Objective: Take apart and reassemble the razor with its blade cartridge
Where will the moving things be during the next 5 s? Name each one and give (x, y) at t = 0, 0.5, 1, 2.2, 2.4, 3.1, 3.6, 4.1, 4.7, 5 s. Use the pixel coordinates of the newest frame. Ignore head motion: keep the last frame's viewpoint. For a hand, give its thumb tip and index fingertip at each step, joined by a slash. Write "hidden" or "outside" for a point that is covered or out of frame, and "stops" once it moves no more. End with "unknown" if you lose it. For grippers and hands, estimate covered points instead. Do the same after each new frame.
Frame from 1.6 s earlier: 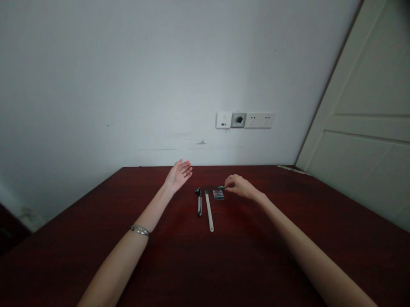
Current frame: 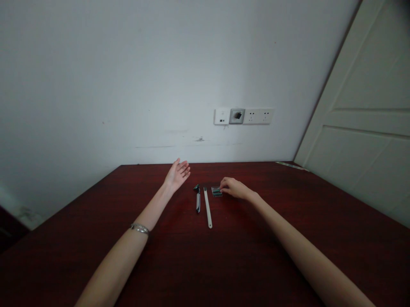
small razor blade cartridge: (218, 189) (217, 189) (216, 190) (215, 190) (215, 190) (209, 182) (209, 182) (211, 184) (220, 184) (219, 188)
left hand: (180, 160)/(185, 163) (181, 161)/(186, 163) (184, 163)/(188, 164) (184, 163)/(188, 165) (184, 163)/(188, 165) (205, 179)/(204, 183) (209, 181)/(208, 185) (210, 183)/(208, 187) (212, 199)/(217, 183) (214, 199)/(216, 183)
right hand: (221, 190)/(220, 191) (222, 188)/(220, 190) (218, 191)/(217, 190) (218, 193)/(217, 193) (217, 192)/(217, 193) (215, 183)/(212, 183) (212, 183)/(208, 182) (214, 185)/(213, 185) (224, 186)/(223, 187) (223, 190)/(221, 189)

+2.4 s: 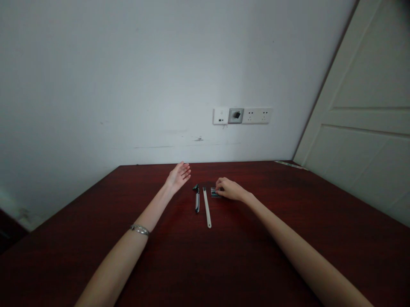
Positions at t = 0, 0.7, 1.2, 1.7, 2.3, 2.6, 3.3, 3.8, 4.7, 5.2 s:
small razor blade cartridge: (215, 190) (209, 182) (208, 182) (211, 183) (220, 184) (218, 188) (216, 191) (216, 191) hidden hidden
black and silver razor: (197, 199) (197, 199) (197, 199) (197, 199) (197, 199) (197, 199) (197, 199) (197, 199) (197, 199) (192, 208)
left hand: (184, 163)/(187, 165) (204, 179)/(204, 183) (209, 181)/(207, 185) (209, 183)/(208, 187) (211, 199)/(216, 183) (213, 199)/(215, 183) (214, 199)/(215, 183) (214, 199)/(215, 184) (196, 186)/(193, 187) (197, 195)/(192, 198)
right hand: (217, 192)/(216, 193) (214, 182)/(211, 183) (211, 183)/(207, 182) (213, 185)/(212, 185) (223, 186)/(223, 186) (222, 190)/(221, 189) (220, 192)/(218, 192) (220, 192)/(218, 193) (223, 190)/(222, 192) (219, 198)/(220, 201)

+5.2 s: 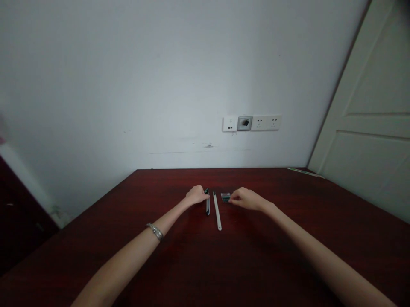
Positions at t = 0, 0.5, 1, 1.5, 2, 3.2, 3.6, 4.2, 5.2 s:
black and silver razor: (208, 203) (209, 203) (211, 193) (219, 181) (228, 171) (301, 193) stops
left hand: (209, 197)/(204, 201) (209, 199)/(205, 200) (212, 189)/(208, 193) (219, 180)/(216, 186) (231, 172)/(227, 176) (216, 187)/(214, 193) (212, 189)/(209, 195) (218, 202)/(215, 202) (218, 204)/(214, 200)
right hand: (230, 201)/(231, 204) (231, 202)/(232, 206) (225, 199)/(226, 203) (217, 194)/(223, 196) (231, 185)/(235, 188) (306, 200)/(311, 207) unknown

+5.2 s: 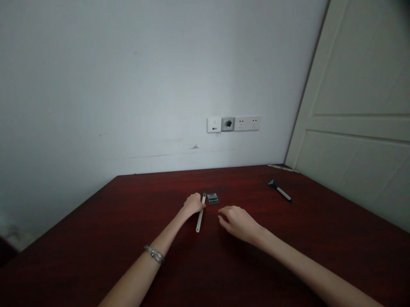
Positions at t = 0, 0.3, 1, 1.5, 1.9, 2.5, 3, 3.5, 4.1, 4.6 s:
white toothbrush: (201, 212) (204, 206) (218, 190) (272, 179) (296, 189) (293, 192) stops
clear plastic blade cartridge case: (213, 199) (213, 199) (213, 199) (215, 197) (214, 197) (214, 197) (221, 193) (263, 187) (271, 188) (270, 189)
left hand: (204, 207)/(200, 203) (205, 200)/(202, 199) (220, 182)/(218, 190) (220, 197)/(216, 190) (217, 207)/(216, 193) (212, 205)/(215, 193) (220, 199)/(221, 186) (263, 193)/(259, 178) (271, 195)/(265, 180) (268, 196)/(264, 177)
right hand: (219, 216)/(219, 218) (216, 211)/(220, 214) (220, 196)/(224, 201) (273, 186)/(277, 192) (298, 194)/(304, 200) (295, 195)/(300, 200) (299, 188)/(304, 195) (310, 191)/(313, 200) stops

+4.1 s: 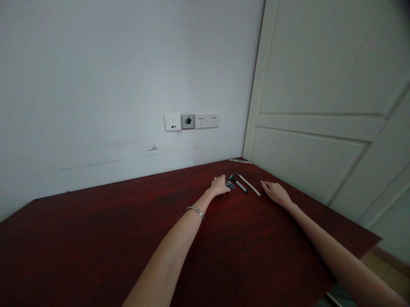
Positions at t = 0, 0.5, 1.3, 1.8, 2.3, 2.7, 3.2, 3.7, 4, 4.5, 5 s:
clear plastic blade cartridge case: (229, 184) (229, 185) (228, 189) (228, 189) (228, 189) (228, 189) (228, 189) (229, 187) (227, 185) (190, 186) (175, 195)
left hand: (230, 192)/(225, 177) (228, 193)/(224, 175) (150, 198)/(152, 192) (143, 208)/(144, 202) (141, 209)/(144, 203) (142, 210)/(144, 203) (142, 208)/(144, 202) (142, 208)/(144, 202) (142, 208)/(143, 202) (163, 208)/(159, 190) (176, 206)/(172, 187)
right hand: (261, 183)/(263, 190) (261, 183)/(263, 190) (189, 186)/(192, 190) (178, 198)/(178, 198) (179, 199)/(179, 198) (181, 197)/(179, 196) (225, 184)/(226, 181) (226, 190)/(230, 187) (225, 189)/(228, 184) (189, 191)/(192, 183) (173, 200)/(175, 190)

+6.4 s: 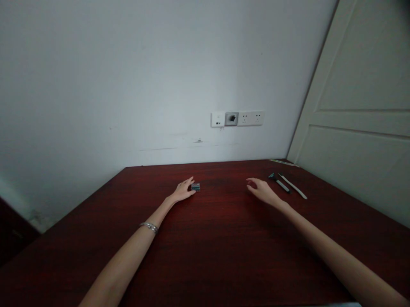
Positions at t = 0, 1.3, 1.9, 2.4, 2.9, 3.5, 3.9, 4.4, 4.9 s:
black and silver razor: (279, 182) (273, 181) (231, 180) (222, 180) (216, 179) (211, 183) (199, 189) (201, 188) (203, 188)
white toothbrush: (293, 186) (293, 186) (293, 186) (293, 186) (293, 186) (293, 186) (293, 186) (293, 183) (269, 177)
clear plastic blade cartridge case: (195, 187) (195, 186) (204, 185) (212, 186) stops
left hand: (194, 192)/(195, 177) (194, 192)/(191, 181) (204, 190)/(202, 184) (213, 190)/(209, 181) (214, 175)/(214, 180) (209, 178)/(208, 182) (199, 186)/(198, 188) (202, 188)/(199, 189) (203, 186)/(198, 191)
right hand: (248, 186)/(245, 181) (276, 186)/(277, 188) (233, 186)/(234, 189) (223, 186)/(223, 188) (215, 184)/(214, 185) (220, 181)/(218, 183) (281, 179)/(282, 178) (290, 188)/(292, 188) (266, 184)/(266, 185)

